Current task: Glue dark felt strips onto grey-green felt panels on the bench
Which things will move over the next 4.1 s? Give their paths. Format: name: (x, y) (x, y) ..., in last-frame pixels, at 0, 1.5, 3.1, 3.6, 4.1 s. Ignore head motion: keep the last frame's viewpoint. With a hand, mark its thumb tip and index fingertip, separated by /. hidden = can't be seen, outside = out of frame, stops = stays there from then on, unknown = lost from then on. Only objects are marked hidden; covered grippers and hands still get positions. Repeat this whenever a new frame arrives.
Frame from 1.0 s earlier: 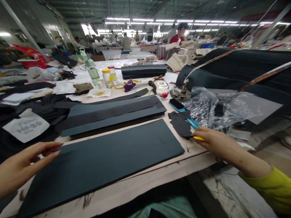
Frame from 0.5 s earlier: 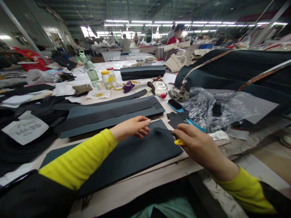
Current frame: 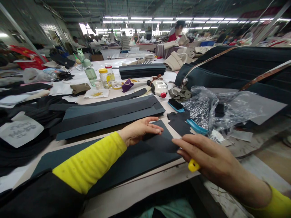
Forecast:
yellow-handled glue brush: (202, 154) (278, 159) (210, 145) hidden hidden
short dark felt patch: (165, 134) (159, 141) (167, 138) stops
left hand: (162, 133)/(160, 120) (153, 138)/(158, 125) (164, 128)/(166, 122) (144, 153)/(148, 138) outside
right hand: (190, 150)/(179, 140) (224, 150)/(205, 146) (179, 147)/(175, 145) unknown

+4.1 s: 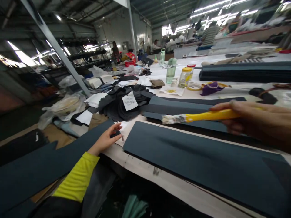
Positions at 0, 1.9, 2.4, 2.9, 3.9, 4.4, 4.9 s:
long dark felt strip: (196, 111) (196, 111) (194, 111) (192, 112) (197, 110) (238, 118) (189, 156)
left hand: (122, 135)/(121, 124) (128, 135)/(131, 122) (211, 115)/(210, 111) (216, 117)/(216, 117) (228, 113)/(229, 115) unknown

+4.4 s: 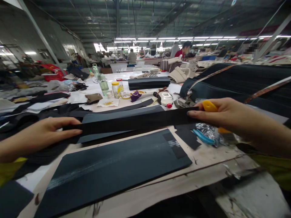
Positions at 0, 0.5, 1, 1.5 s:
yellow-handled glue brush: (218, 123) (193, 143) (190, 144) (187, 142)
long dark felt strip: (134, 122) (123, 166) (124, 162) (124, 160)
right hand: (188, 115)/(195, 119) (183, 147)/(186, 150) (179, 146)/(183, 150) (180, 144)/(184, 148)

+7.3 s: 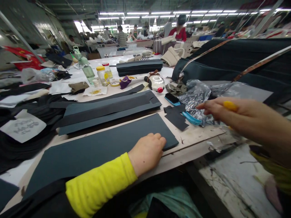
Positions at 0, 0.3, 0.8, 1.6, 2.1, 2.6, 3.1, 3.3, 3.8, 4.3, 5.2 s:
yellow-handled glue brush: (230, 109) (228, 107) (180, 113) (197, 126) (212, 135) (200, 138) (199, 137) (199, 138) (191, 143) (145, 147) (29, 156)
short dark felt patch: (178, 120) (178, 120) (178, 120) (178, 120) (172, 125) (163, 128) (163, 128) (163, 128) (166, 132) (162, 129) (162, 129)
left hand: (163, 150)/(161, 148) (162, 147)/(160, 146) (154, 141)/(153, 129) (154, 141)/(153, 129) (163, 114)/(164, 123) (159, 120)/(161, 113) (160, 119)/(160, 112) (160, 120)/(161, 112) (170, 138)/(162, 126) (74, 191)/(78, 173) (43, 208)/(55, 191)
right hand: (207, 104)/(199, 110) (240, 82)/(217, 103) (182, 117)/(176, 115) (196, 124)/(187, 123) (192, 135)/(182, 129) (179, 141)/(171, 140) (177, 140)/(170, 139) (177, 140)/(170, 139) (176, 143)/(170, 142) unknown

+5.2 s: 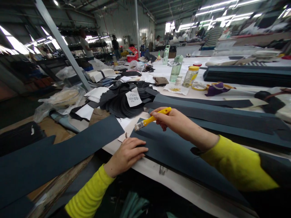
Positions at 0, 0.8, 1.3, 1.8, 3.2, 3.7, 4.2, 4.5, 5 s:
yellow-handled glue brush: (151, 119) (266, 151) outside outside hidden outside outside outside outside
long dark felt strip: (209, 116) (209, 116) (209, 116) (209, 116) (212, 113) (243, 122) (215, 136) (206, 154) (205, 153)
left hand: (142, 155)/(148, 150) (144, 154)/(149, 148) (143, 155)/(148, 147) outside (229, 119)/(230, 118) (254, 132)/(249, 126) (179, 122)/(174, 123) (167, 137)/(167, 136) (167, 136)/(167, 135)
right hand: (153, 114)/(152, 115) (273, 140)/(260, 145) outside outside outside outside unknown

